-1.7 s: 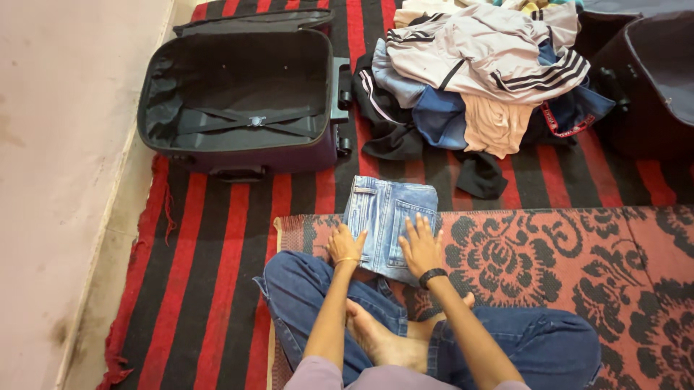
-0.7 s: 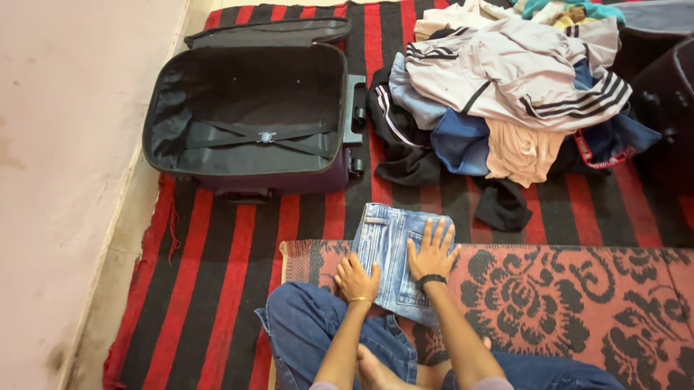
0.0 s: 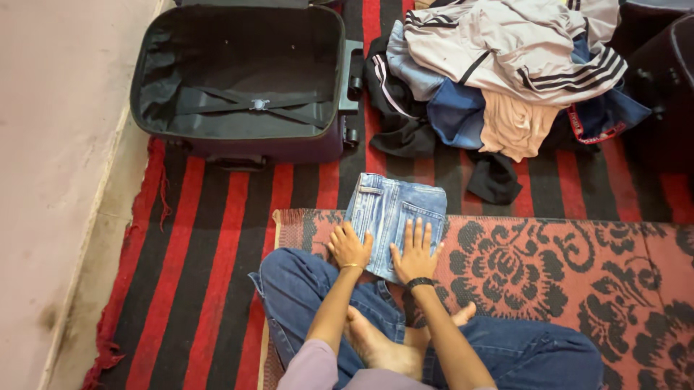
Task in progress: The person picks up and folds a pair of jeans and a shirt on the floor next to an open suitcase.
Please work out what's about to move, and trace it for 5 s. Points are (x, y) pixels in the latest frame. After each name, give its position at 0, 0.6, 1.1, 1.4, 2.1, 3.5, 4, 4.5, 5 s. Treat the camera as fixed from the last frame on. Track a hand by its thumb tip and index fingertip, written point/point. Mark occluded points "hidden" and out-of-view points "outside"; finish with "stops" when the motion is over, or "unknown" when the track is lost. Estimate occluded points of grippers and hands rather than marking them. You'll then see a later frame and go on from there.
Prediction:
folded light blue jeans: (396, 225) (396, 225) (396, 225) (396, 225) (396, 225) (396, 225) (396, 225) (397, 230) (426, 234)
left hand: (368, 233)/(348, 225) (367, 233)/(346, 225) (367, 233)/(347, 226) (368, 237)/(346, 227) (362, 239)/(348, 236) (363, 223)/(343, 216) (360, 222)/(339, 219) (376, 223)/(353, 218) (422, 269)/(420, 266)
right hand: (391, 245)/(411, 220) (391, 246)/(410, 221) (372, 258)/(386, 234) (380, 259)/(392, 234) (391, 261)/(412, 232) (387, 247)/(409, 222) (388, 254)/(403, 230) (412, 257)/(430, 237) (453, 252)/(437, 243)

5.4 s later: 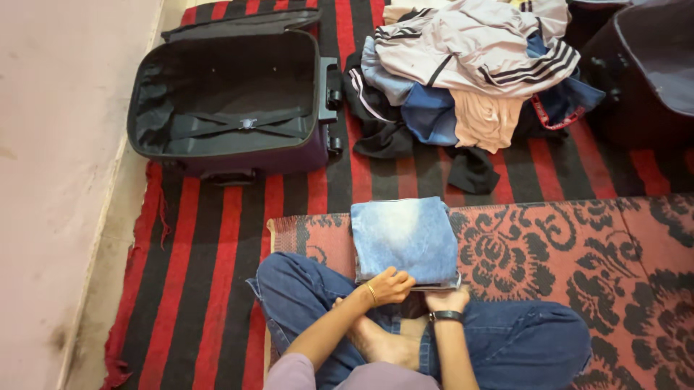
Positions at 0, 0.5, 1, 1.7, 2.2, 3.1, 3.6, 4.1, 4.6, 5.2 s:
left hand: (403, 292)/(401, 289) (401, 268)/(396, 258) (401, 262)/(388, 229) (406, 270)/(394, 234) (406, 267)/(393, 233) (406, 269)/(387, 232) (394, 284)/(396, 248) (395, 283)/(380, 239) (392, 277)/(383, 231) (396, 290)/(380, 242)
right hand: (461, 271)/(453, 265) (415, 250)/(430, 230) (420, 250)/(439, 230) (420, 210)/(442, 213) (425, 209)/(431, 222) (387, 231)/(399, 207) (397, 248)/(405, 226) (391, 271)/(403, 242) (393, 255)/(403, 230) (409, 261)/(417, 234)

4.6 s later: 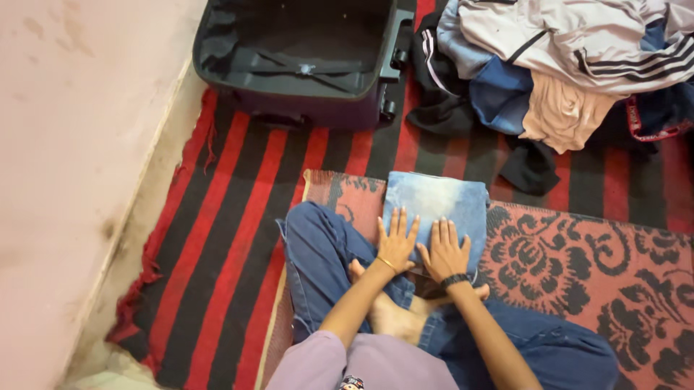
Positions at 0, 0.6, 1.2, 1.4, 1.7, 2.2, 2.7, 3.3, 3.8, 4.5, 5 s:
left hand: (414, 264)/(417, 217) (415, 278)/(410, 227) (421, 278)/(424, 230) (425, 278)/(421, 230) (422, 255)/(414, 222) (420, 243)/(412, 215) (418, 231)/(410, 203) (416, 227)/(407, 195) (420, 263)/(409, 234) (416, 275)/(416, 247) (423, 258)/(424, 241)
right hand: (420, 244)/(437, 221) (436, 254)/(451, 229) (425, 253)/(433, 226) (426, 254)/(433, 228) (429, 248)/(443, 223) (429, 242)/(439, 218) (423, 229)/(431, 205) (432, 219)/(450, 195) (425, 252)/(441, 228) (421, 264)/(427, 238) (487, 287)/(487, 274)

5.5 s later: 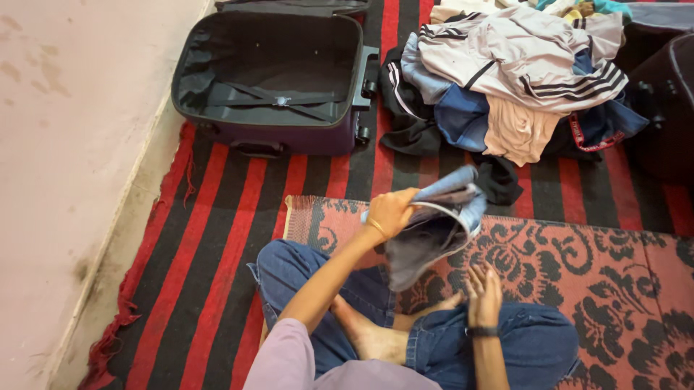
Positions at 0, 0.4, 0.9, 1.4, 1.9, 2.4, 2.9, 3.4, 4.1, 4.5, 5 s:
folded light blue jeans: (432, 222) (431, 221) (412, 237) (412, 240) (412, 240) (412, 240) (412, 245) (416, 240) (410, 238) stops
left hand: (417, 206)/(417, 196) (384, 214)/(387, 212) (382, 226)/(363, 216) (407, 252)/(390, 222) (406, 266)/(394, 239) (397, 268)/(379, 244) (372, 260)/(363, 256) (382, 258)/(388, 256) (403, 264)/(390, 236) (412, 234)/(402, 208) (410, 237)/(401, 208)
right hand: (493, 272)/(486, 261) (478, 242)/(464, 237) (436, 262)/(466, 249) (419, 246)/(437, 222) (408, 263)/(418, 240) (402, 267)/(415, 245) (378, 288)/(391, 258) (378, 280)/(385, 263) (402, 274)/(408, 250) (415, 236)/(424, 212) (413, 233)/(424, 209)

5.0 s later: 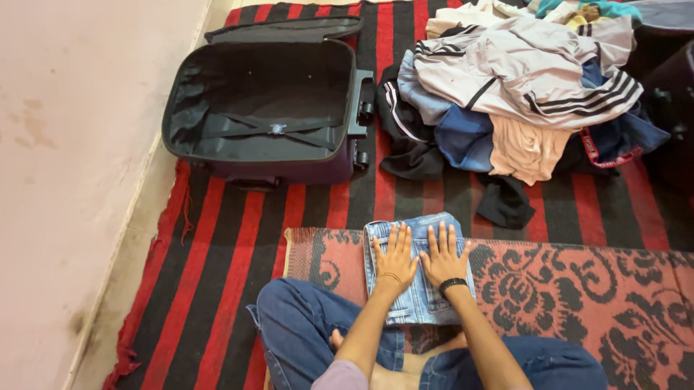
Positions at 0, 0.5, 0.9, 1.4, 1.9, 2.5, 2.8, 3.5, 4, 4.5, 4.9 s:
folded light blue jeans: (416, 269) (416, 269) (416, 269) (419, 269) (422, 276) (421, 275) (421, 274) (413, 274) (378, 242) (457, 208) (542, 268)
left hand: (418, 259)/(407, 229) (412, 280)/(396, 250) (401, 275)/(382, 250) (394, 278)/(363, 264) (394, 281)/(375, 279) (396, 287)/(384, 281) (398, 286)/(384, 281) (388, 279)/(390, 270) (368, 282)/(363, 268) (298, 164)/(291, 138) (292, 156)/(283, 152)
right hand: (422, 253)/(432, 227) (432, 276)/(443, 252) (438, 274)/(450, 250) (453, 279)/(477, 259) (456, 283)/(480, 268) (455, 284)/(479, 269) (456, 283)/(480, 269) (472, 303)/(458, 293) (411, 271)/(408, 258) (499, 250)/(488, 236) (567, 287)/(550, 276)

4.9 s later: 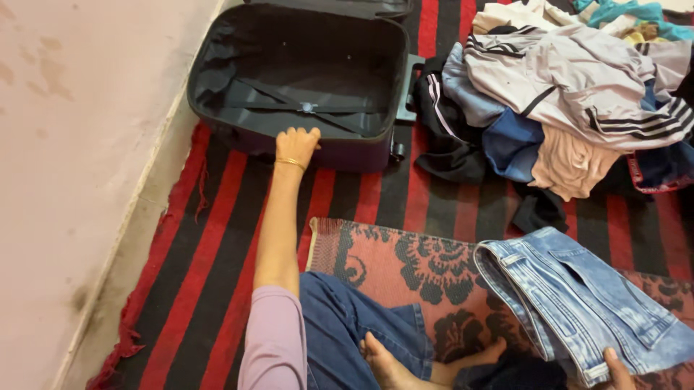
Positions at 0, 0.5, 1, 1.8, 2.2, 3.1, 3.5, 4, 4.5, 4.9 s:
folded light blue jeans: (586, 303) (518, 211) (321, 62) (265, 80) (263, 79) (255, 83) stops
open purple suitcase with black lining: (300, 85) (305, 86) (307, 77) (312, 79) (312, 79) (297, 82) (285, 82) (278, 83) stops
left hand: (319, 145)/(310, 140) (319, 160)/(311, 151) (327, 173)/(308, 154) (323, 171)/(304, 146) (317, 170)/(302, 149) (325, 174)/(304, 146) (316, 174)/(300, 152) (338, 220)/(320, 189) (406, 320)/(400, 280) (412, 311)/(401, 277)
right hand: (602, 322)/(581, 307) (549, 253)/(529, 239) (344, 85)/(347, 66) (276, 136)/(256, 130) (282, 135)/(264, 123) (280, 128)/(284, 124) (312, 181)/(316, 150) (399, 279)/(409, 253) (408, 328)/(428, 293) (408, 330)/(425, 294)

